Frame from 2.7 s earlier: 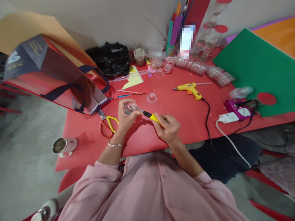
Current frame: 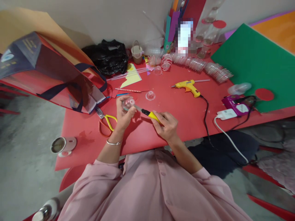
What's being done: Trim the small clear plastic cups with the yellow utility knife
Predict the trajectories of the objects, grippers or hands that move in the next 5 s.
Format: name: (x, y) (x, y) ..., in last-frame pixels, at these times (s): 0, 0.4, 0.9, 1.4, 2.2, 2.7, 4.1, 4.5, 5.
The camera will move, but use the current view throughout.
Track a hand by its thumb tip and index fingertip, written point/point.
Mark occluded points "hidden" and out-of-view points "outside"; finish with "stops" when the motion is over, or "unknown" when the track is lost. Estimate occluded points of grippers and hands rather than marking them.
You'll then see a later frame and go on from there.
yellow utility knife: (152, 115) (153, 114) (153, 113) (158, 110) (154, 112) (153, 112) (154, 113) (154, 112) (157, 112)
right hand: (154, 120)/(153, 111) (155, 119)/(155, 109) (155, 118)/(155, 109) (157, 116)/(158, 107) (158, 117)/(155, 109) (157, 116)/(154, 109) (158, 116)/(154, 111) (157, 116)/(154, 111) (160, 116)/(157, 111)

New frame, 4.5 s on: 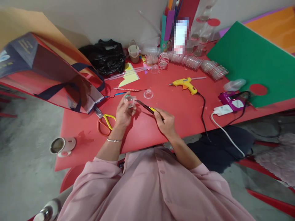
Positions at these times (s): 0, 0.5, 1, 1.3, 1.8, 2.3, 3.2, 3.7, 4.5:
small clear plastic cup: (130, 101) (133, 104) (134, 107) (134, 109) (136, 107) (136, 106) (139, 110) (138, 112) (140, 106)
yellow utility knife: (152, 110) (155, 110) (158, 110) (158, 111) (160, 111) (159, 120) (165, 113) (165, 112) (161, 116)
left hand: (129, 99)/(129, 91) (130, 100)/(134, 97) (131, 100)/(137, 100) (133, 101)/(139, 102) (134, 102)/(138, 98) (136, 109)/(137, 97) (139, 107)/(142, 101) (137, 101)/(144, 108) (137, 106)/(139, 96)
right hand: (156, 113)/(152, 109) (158, 113)/(155, 108) (159, 117)/(159, 109) (162, 115)/(160, 112) (164, 114)/(164, 108) (164, 117)/(159, 121) (169, 117)/(167, 109) (169, 115)/(172, 105) (163, 121)/(161, 114)

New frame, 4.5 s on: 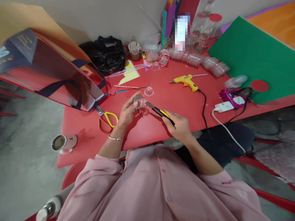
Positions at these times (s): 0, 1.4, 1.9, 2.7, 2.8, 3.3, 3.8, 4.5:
small clear plastic cup: (141, 103) (139, 107) (135, 103) (140, 109) (139, 108) (112, 97) (136, 105) (144, 104)
yellow utility knife: (162, 113) (164, 114) (165, 112) (147, 106) (146, 106) (122, 97) (141, 105) (147, 102)
left hand: (138, 103)/(140, 93) (137, 101)/(142, 98) (132, 96)/(138, 98) (139, 100)/(147, 106) (135, 97)/(144, 103) (106, 89)/(114, 92) (134, 96)/(140, 100) (141, 97)/(146, 101)
right hand: (164, 118)/(162, 111) (169, 117)/(164, 111) (169, 117)/(165, 110) (150, 112)/(146, 100) (147, 115)/(146, 100) (124, 133)/(121, 120) (170, 106)/(171, 97) (164, 118)/(167, 103)

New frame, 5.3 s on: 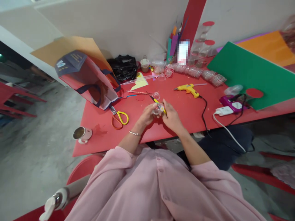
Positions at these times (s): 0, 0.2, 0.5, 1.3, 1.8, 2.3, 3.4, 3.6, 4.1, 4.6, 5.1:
small clear plastic cup: (158, 110) (157, 108) (152, 103) (150, 100) stops
yellow utility knife: (159, 104) (162, 100) (172, 95) (169, 102) (165, 106) stops
left hand: (157, 104)/(162, 105) (154, 103)/(160, 103) (150, 99)/(152, 99) (151, 99)/(149, 97) (154, 101)/(150, 99) stops
right hand: (164, 112)/(162, 99) (165, 108)/(164, 98) (174, 104)/(173, 93) (172, 108)/(170, 97) (169, 110)/(166, 101) stops

